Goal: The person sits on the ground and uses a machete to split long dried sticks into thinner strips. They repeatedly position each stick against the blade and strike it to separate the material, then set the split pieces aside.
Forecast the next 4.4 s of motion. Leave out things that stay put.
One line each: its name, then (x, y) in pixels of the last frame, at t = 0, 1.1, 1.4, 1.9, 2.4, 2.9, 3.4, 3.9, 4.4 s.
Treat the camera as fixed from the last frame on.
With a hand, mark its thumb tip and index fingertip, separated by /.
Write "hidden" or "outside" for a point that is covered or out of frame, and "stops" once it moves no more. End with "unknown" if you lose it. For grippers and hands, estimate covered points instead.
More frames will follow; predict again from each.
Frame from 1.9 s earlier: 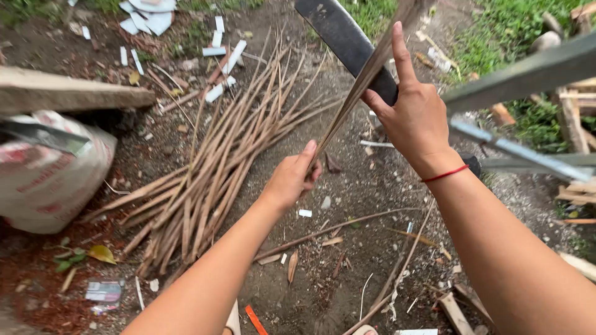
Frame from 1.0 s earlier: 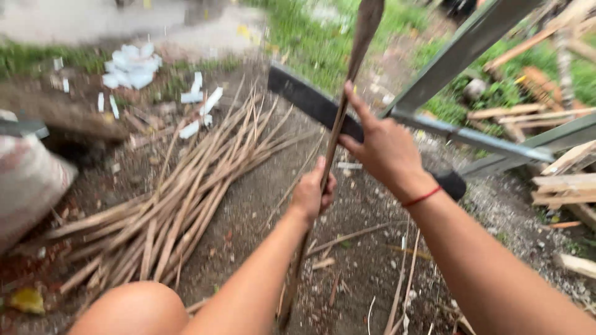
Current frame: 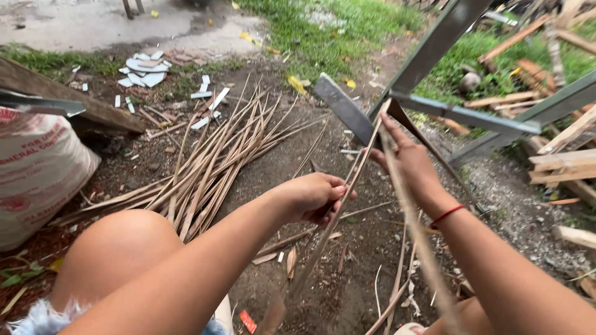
machete with black handle: (374, 140) (414, 141) (395, 141) (406, 147) (435, 148) (484, 177) (450, 162) (419, 148) (462, 146)
dried palm leaf stick: (361, 163) (369, 170) (360, 163) (367, 155) (369, 180) (383, 195) (352, 164) (364, 181) (360, 166)
left hand: (345, 188)/(356, 198) (326, 188)/(332, 197) (332, 179)/(340, 196) (344, 181)/(350, 202) (329, 218)/(323, 232) (301, 225)/(296, 240) (336, 181)/(347, 196) (358, 186)/(366, 206) (355, 167)/(358, 185)
right hand: (378, 149)/(381, 117) (402, 149)/(432, 118) (385, 150)/(420, 121) (396, 134)/(394, 134) (421, 133)/(428, 145) (467, 151)/(469, 162) (447, 129)/(448, 148) (422, 122)/(405, 134) (470, 108)/(455, 126)

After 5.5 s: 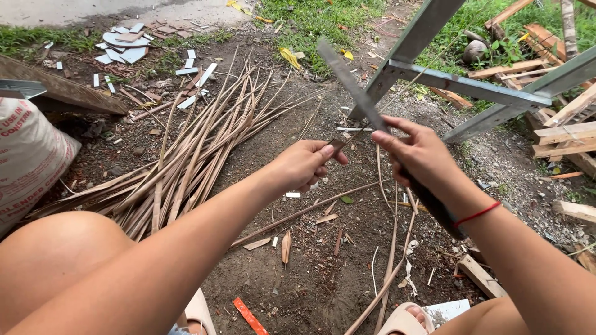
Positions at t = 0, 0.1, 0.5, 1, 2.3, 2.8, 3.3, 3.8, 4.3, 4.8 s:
machete with black handle: (386, 135) (366, 145) (379, 134) (412, 123) (528, 118) (565, 119) (387, 167) (341, 150) (374, 133) (400, 125)
dried palm leaf stick: (365, 127) (362, 123) (367, 125) (379, 123) (342, 158) (297, 148) (334, 131) (359, 127) (364, 131) (366, 131)
left hand: (330, 148)/(342, 166) (333, 147)/(344, 160) (332, 147)/(341, 161) (335, 149)/(343, 164) (285, 170)/(287, 187) (255, 159)/(254, 174) (319, 135)/(321, 154) (325, 151)/(327, 159) (329, 155)/(336, 156) (327, 155)/(336, 163)
right hand: (377, 139)/(375, 121) (359, 152)/(358, 130) (368, 135)/(370, 119) (398, 116)/(395, 112) (517, 95)/(527, 106) (559, 94)/(558, 109) (362, 135)/(363, 151) (333, 158)/(336, 141) (360, 139)/(361, 129) (387, 122)/(389, 117)

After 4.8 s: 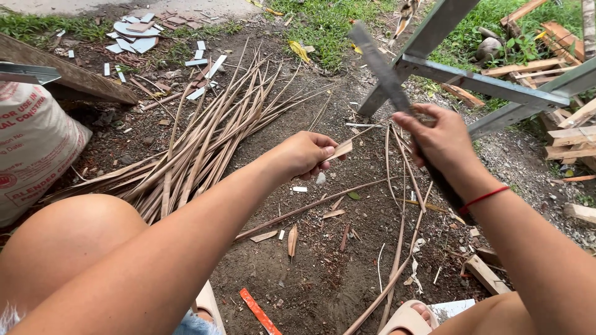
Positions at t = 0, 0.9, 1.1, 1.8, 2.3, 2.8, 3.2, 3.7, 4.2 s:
machete with black handle: (412, 121) (446, 113) (453, 111) (507, 98) (357, 147) (365, 144) (363, 149) (398, 127) (447, 112)
dried palm leaf stick: (377, 126) (364, 144) (365, 146) (297, 168) (341, 131) (355, 135) (362, 136) (376, 126) (391, 127)
left hand: (336, 150)/(345, 158) (300, 180)/(303, 190) (280, 193)/(280, 201) (258, 191)/(252, 203) (318, 151)/(331, 163) (332, 151)/(334, 173) (339, 152)/(336, 173) (346, 150)/(337, 172) (343, 158)/(335, 179)
right hand: (400, 118)/(401, 113) (430, 106)/(436, 102) (439, 107)/(448, 99) (492, 87)/(494, 91) (354, 155)/(347, 140) (358, 155)/(358, 132) (356, 156)/(356, 135) (384, 134)/(389, 116) (435, 102)/(431, 96)

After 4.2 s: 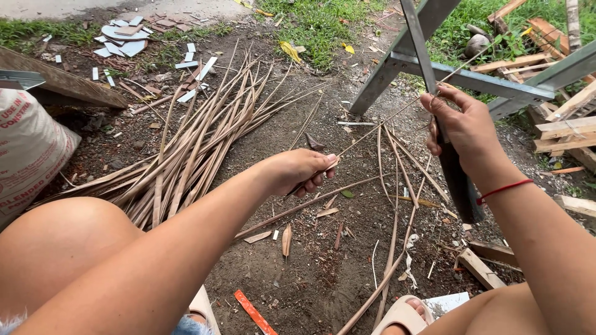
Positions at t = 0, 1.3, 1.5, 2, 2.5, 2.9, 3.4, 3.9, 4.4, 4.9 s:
machete with black handle: (436, 107) (458, 133) (463, 153) (433, 153) (373, 136) (364, 136) (385, 89) (351, 112) (339, 94) (365, 125)
dried palm leaf stick: (382, 124) (321, 130) (321, 131) (298, 135) (309, 107) (325, 91) (312, 43) (326, 120) (329, 137) (320, 119)
left hand: (335, 156)/(328, 178) (311, 151)/(300, 176) (308, 151)/(303, 173) (289, 166)/(295, 167) (314, 135)/(324, 139) (327, 113)/(339, 100) (282, 73)/(292, 55) (350, 154)/(352, 145) (337, 148)/(345, 153) (314, 134)/(326, 134)
right hand: (424, 98)/(420, 91) (422, 151)/(448, 85) (421, 148)/(453, 114) (400, 137)/(415, 107) (357, 153)/(379, 104) (350, 156)/(368, 107) (357, 88)/(367, 43) (331, 122)/(356, 76) (328, 94)/(321, 92) (364, 119)/(372, 160)

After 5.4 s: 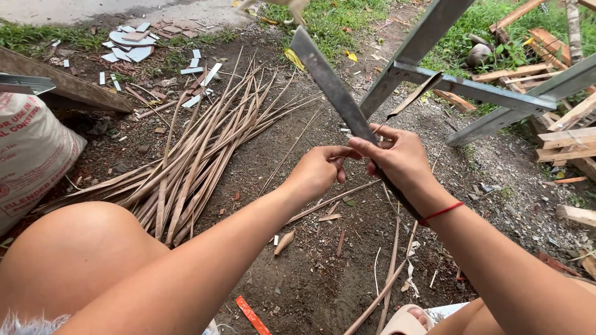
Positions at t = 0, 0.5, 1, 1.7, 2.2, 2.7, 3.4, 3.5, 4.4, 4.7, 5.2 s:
machete with black handle: (363, 133) (379, 135) (403, 130) (422, 129) (480, 134) (382, 138) (383, 143) (373, 144) (366, 147) (385, 141) (389, 135)
dried palm leaf stick: (349, 151) (352, 149) (339, 152) (347, 160) (332, 158) (350, 138) (356, 152) (355, 152) (350, 150) (355, 151) (356, 149)
left hand: (340, 159)/(355, 156) (328, 167)/(348, 163) (308, 170)/(327, 168) (310, 177)/(335, 173) (308, 174)/(328, 170) (324, 155)/(337, 160) (332, 163)/(349, 167) (331, 163)/(348, 165) (325, 160)/(342, 163) (323, 163)/(340, 169) (329, 160)/(342, 168)
right hand: (355, 145)/(363, 128) (369, 143)/(378, 138) (390, 142)/(419, 111) (405, 139)/(422, 120) (471, 116)/(473, 132) (379, 142)/(374, 146) (375, 145)/(372, 145) (369, 151)/(370, 141) (361, 162)/(375, 133) (374, 151)/(379, 144) (380, 144)/(385, 138)

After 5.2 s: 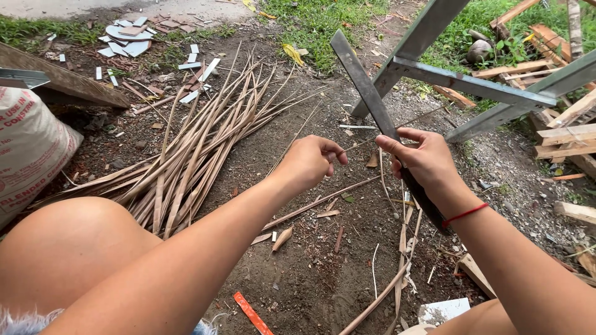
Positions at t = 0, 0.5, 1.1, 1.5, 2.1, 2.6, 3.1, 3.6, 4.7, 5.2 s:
machete with black handle: (389, 132) (420, 126) (382, 139) (402, 130) (382, 140) (398, 129) (436, 116) (422, 122) (413, 132) (397, 139)
dried palm leaf stick: (356, 146) (343, 148) (345, 149) (345, 147) (351, 147) (349, 146) (348, 147) (354, 149) (354, 146) (357, 145)
left hand: (328, 158)/(341, 165) (315, 160)/(325, 170) (322, 160)/(334, 167) (314, 161)/(333, 165) (321, 161)/(339, 166) (319, 162)/(338, 165) (320, 157)/(333, 165) (335, 159)/(342, 170) (336, 152)/(344, 161) (338, 153)/(346, 161)
right hand: (379, 141)/(385, 136) (406, 129)/(411, 125) (371, 146)/(372, 140) (393, 137)/(402, 129) (375, 148)/(376, 141) (390, 136)/(391, 129) (429, 119)/(427, 115) (412, 122)/(412, 119) (402, 129)/(399, 128) (391, 136)/(383, 138)

